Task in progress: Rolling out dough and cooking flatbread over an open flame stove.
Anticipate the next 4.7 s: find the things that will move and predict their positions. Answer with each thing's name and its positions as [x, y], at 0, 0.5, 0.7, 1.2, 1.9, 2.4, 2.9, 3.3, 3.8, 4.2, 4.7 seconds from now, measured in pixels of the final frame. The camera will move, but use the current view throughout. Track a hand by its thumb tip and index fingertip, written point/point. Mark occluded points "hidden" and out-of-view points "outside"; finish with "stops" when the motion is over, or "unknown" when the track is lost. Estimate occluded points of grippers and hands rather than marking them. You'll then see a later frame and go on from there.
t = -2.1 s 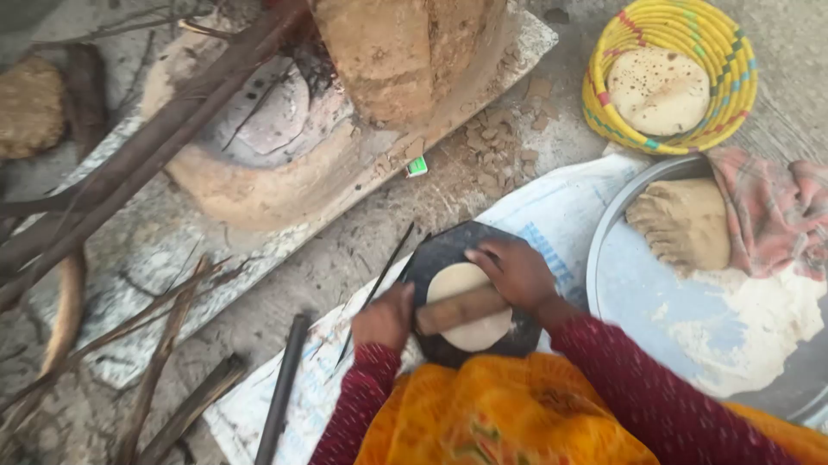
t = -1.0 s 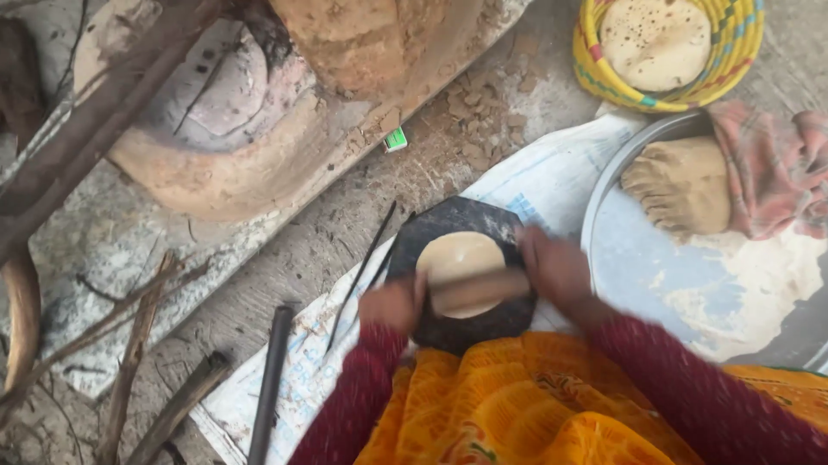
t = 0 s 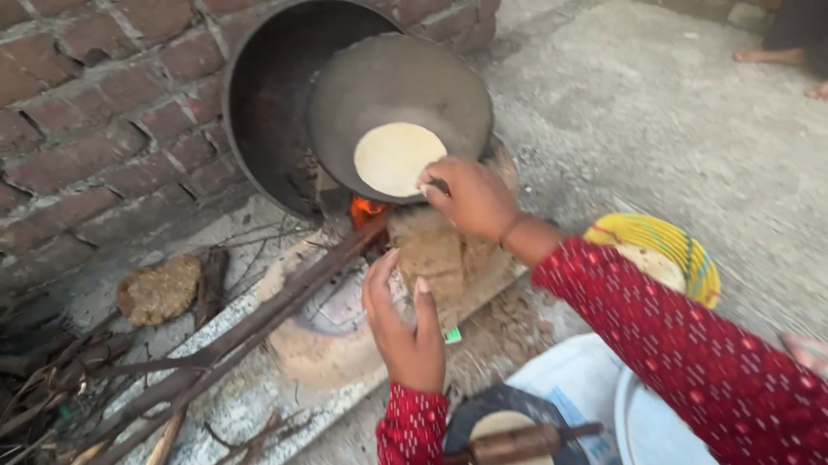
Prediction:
wooden rolling pin: [514, 446] [514, 446] [514, 446] [514, 446] [514, 446] [514, 446] [519, 450] [524, 464] outside [514, 464] outside
pale partly cooked flatbread: [400, 159] [391, 154] [382, 148] [369, 132] [428, 41] [391, 152] hidden hidden hidden hidden hidden
left hand: [421, 285]/[393, 255] [384, 316]/[372, 294] [379, 320]/[369, 297] [366, 331]/[364, 310] [365, 340]/[367, 325] [392, 335]/[395, 321] [469, 453]/outside outside outside outside [449, 459]/[446, 449]
right hand: [426, 189]/[425, 183] [383, 190]/[385, 181] [381, 174]/[379, 173] [395, 92]/[374, 77] [470, 24]/[452, 25] [435, 208]/[431, 215] [559, 414]/[555, 399] [555, 416]/[575, 434] [558, 429]/[571, 443] [553, 426]/[561, 422] [563, 429]/[572, 430]

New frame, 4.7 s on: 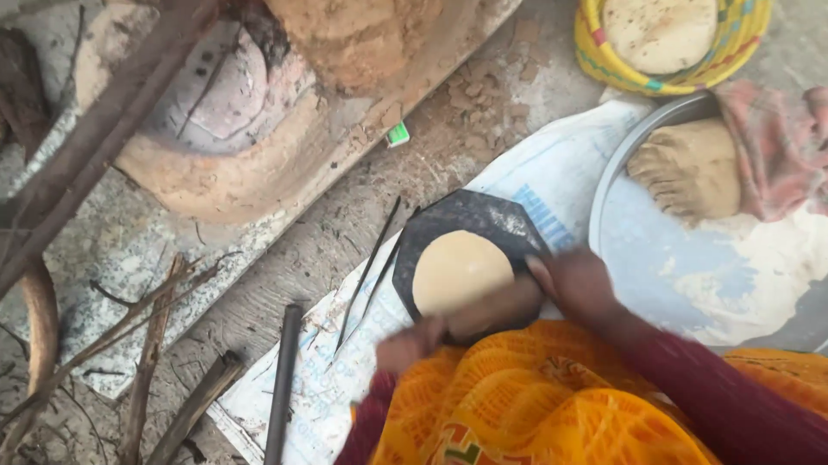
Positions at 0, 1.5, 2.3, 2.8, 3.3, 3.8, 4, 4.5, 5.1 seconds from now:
wooden rolling pin: [492, 310] [466, 343] [469, 241] [441, 230] [419, 233] [441, 248] [468, 324] [433, 290] [471, 366]
raw dough disc: [462, 275] [518, 242] [446, 284] [446, 284] [446, 284] [446, 284] [446, 284] [446, 284] [500, 254]
left hand: [412, 297]/[409, 288] [412, 321]/[397, 334] [420, 253]/[410, 253] [386, 243]/[374, 244] [374, 240]/[364, 252] [392, 236]/[383, 241] [405, 319]/[404, 322] [386, 286]/[383, 286] [419, 337]/[404, 349]
right hand: [533, 267]/[542, 266] [508, 246]/[506, 228] [518, 211]/[523, 208] [487, 193]/[491, 187] [465, 182]/[476, 196] [496, 203]/[505, 219] [512, 274]/[521, 277] [462, 228]/[466, 216] [502, 231]/[502, 219]

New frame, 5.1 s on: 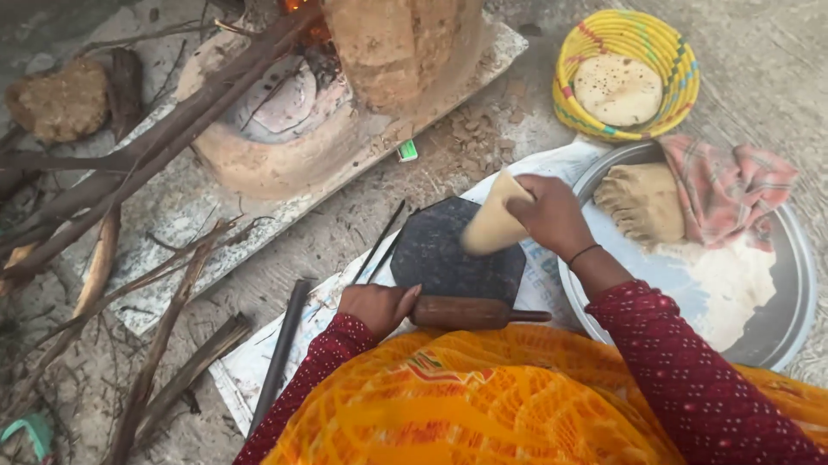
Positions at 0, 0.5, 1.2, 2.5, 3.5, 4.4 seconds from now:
wooden rolling pin: [461, 313] [469, 299] [456, 241] [439, 226] [458, 309] [455, 256]
raw dough disc: [495, 217] [446, 222] [446, 222] [446, 222] [447, 240] [453, 256]
left hand: [418, 292]/[402, 306] [423, 287]/[410, 301] [405, 232]/[397, 224] [390, 211]/[385, 217] [416, 287]/[396, 308] [409, 250]/[399, 263]
right hand: [497, 212]/[498, 205] [508, 264]/[513, 279] [502, 215]/[514, 226] [470, 171]/[477, 165] [472, 267]/[459, 254] [497, 226]/[505, 228]

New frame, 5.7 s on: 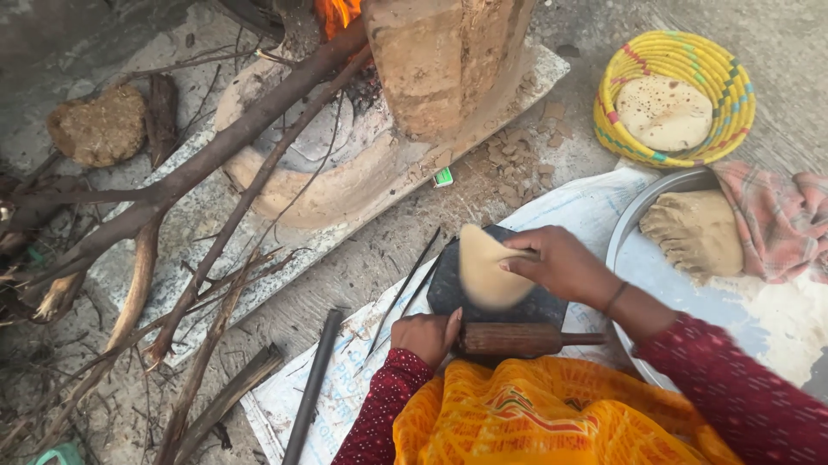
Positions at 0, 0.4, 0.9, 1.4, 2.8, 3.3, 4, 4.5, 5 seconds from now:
wooden rolling pin: [511, 340] [508, 331] [497, 228] [478, 241] [502, 310] [491, 310] [504, 354] [493, 249] [508, 331]
raw dough disc: [492, 269] [492, 275] [492, 275] [492, 275] [492, 275] [480, 290] [494, 284] [497, 296] [488, 288]
left hand: [461, 314]/[444, 335] [453, 315]/[441, 341] [451, 228]/[436, 233] [434, 242]/[419, 257] [448, 318]/[448, 318] [444, 308]/[434, 322] [452, 335]/[436, 356] [449, 245]/[435, 252] [464, 326]/[449, 343]
right hand: [502, 268]/[500, 259] [550, 310]/[554, 313] [538, 197]/[551, 210] [515, 199]/[528, 220] [550, 274]/[553, 267] [518, 263]/[526, 241] [507, 332]/[494, 312] [544, 210]/[554, 224] [525, 279]/[529, 254]

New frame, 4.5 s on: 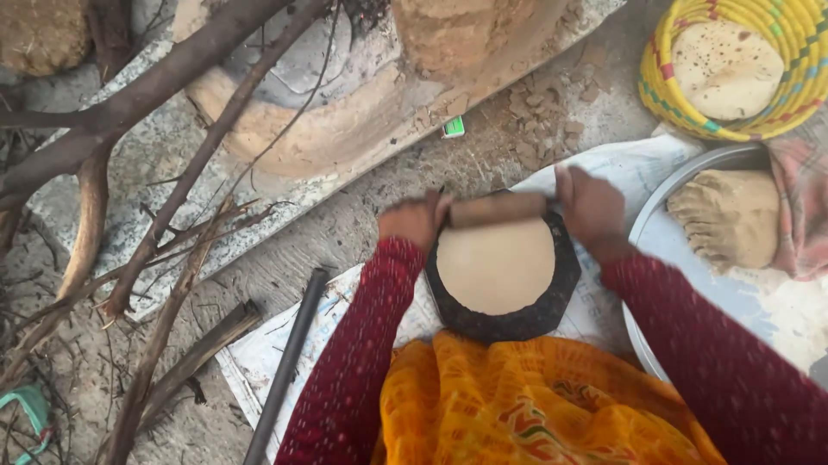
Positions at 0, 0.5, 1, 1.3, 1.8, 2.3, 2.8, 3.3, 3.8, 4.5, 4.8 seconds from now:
wooden rolling pin: [497, 209] [503, 299] [505, 318] [508, 318] [506, 315] [495, 249] [500, 320] [502, 319] [499, 257] [489, 289] [498, 327]
raw dough disc: [495, 261] [486, 251] [493, 247] [504, 229] [493, 254] [493, 254] [490, 253] [489, 239] [489, 239] [489, 239] [491, 252]
left hand: [449, 200]/[433, 206] [456, 290]/[438, 305] [453, 300]/[438, 315] [457, 299]/[438, 316] [453, 294]/[438, 314] [444, 235]/[431, 245] [450, 293]/[432, 309] [449, 296]/[434, 314] [448, 244]/[434, 255] [439, 282]/[429, 295] [449, 308]/[428, 321]
right hand: [560, 172]/[568, 187] [529, 247]/[537, 220] [528, 239]/[528, 238] [522, 247]/[513, 232] [554, 283]/[562, 299] [542, 208]/[544, 207] [535, 239]/[522, 238] [552, 295]/[557, 309] [554, 234]/[558, 245] [535, 252]/[551, 216] [526, 239]/[528, 238]

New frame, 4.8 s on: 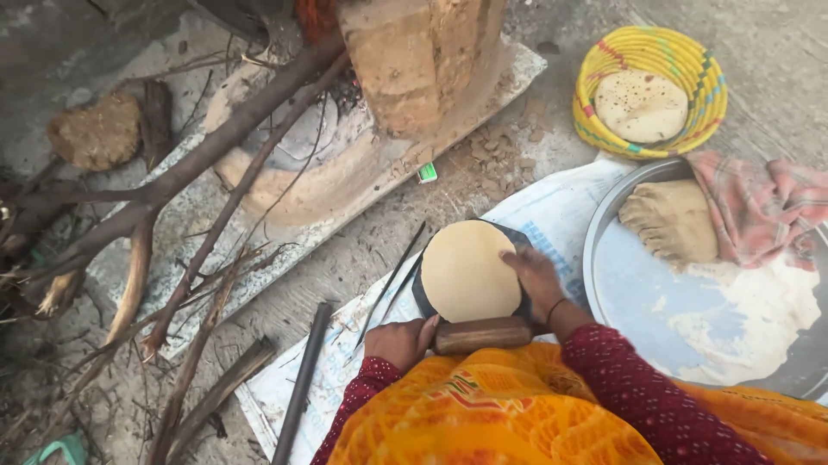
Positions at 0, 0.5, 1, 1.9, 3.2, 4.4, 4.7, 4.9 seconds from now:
wooden rolling pin: [483, 336] [486, 334] [484, 267] hidden hidden [701, 292] [731, 291] [786, 271]
raw dough disc: [471, 271] [499, 281] stops
left hand: [436, 322]/[420, 338] [435, 324]/[425, 342] [434, 271]/[423, 263] [545, 159]/[523, 104] [438, 157]/[427, 129] [625, 270]/[632, 219] [599, 285]/[604, 236] [591, 283]/[595, 233]
right hand: [500, 257]/[503, 256] [522, 311]/[523, 306] [533, 241]/[539, 241] [543, 133]/[537, 125] outside [652, 285]/[660, 259] [692, 287]/[695, 265] [702, 253]/[735, 218]

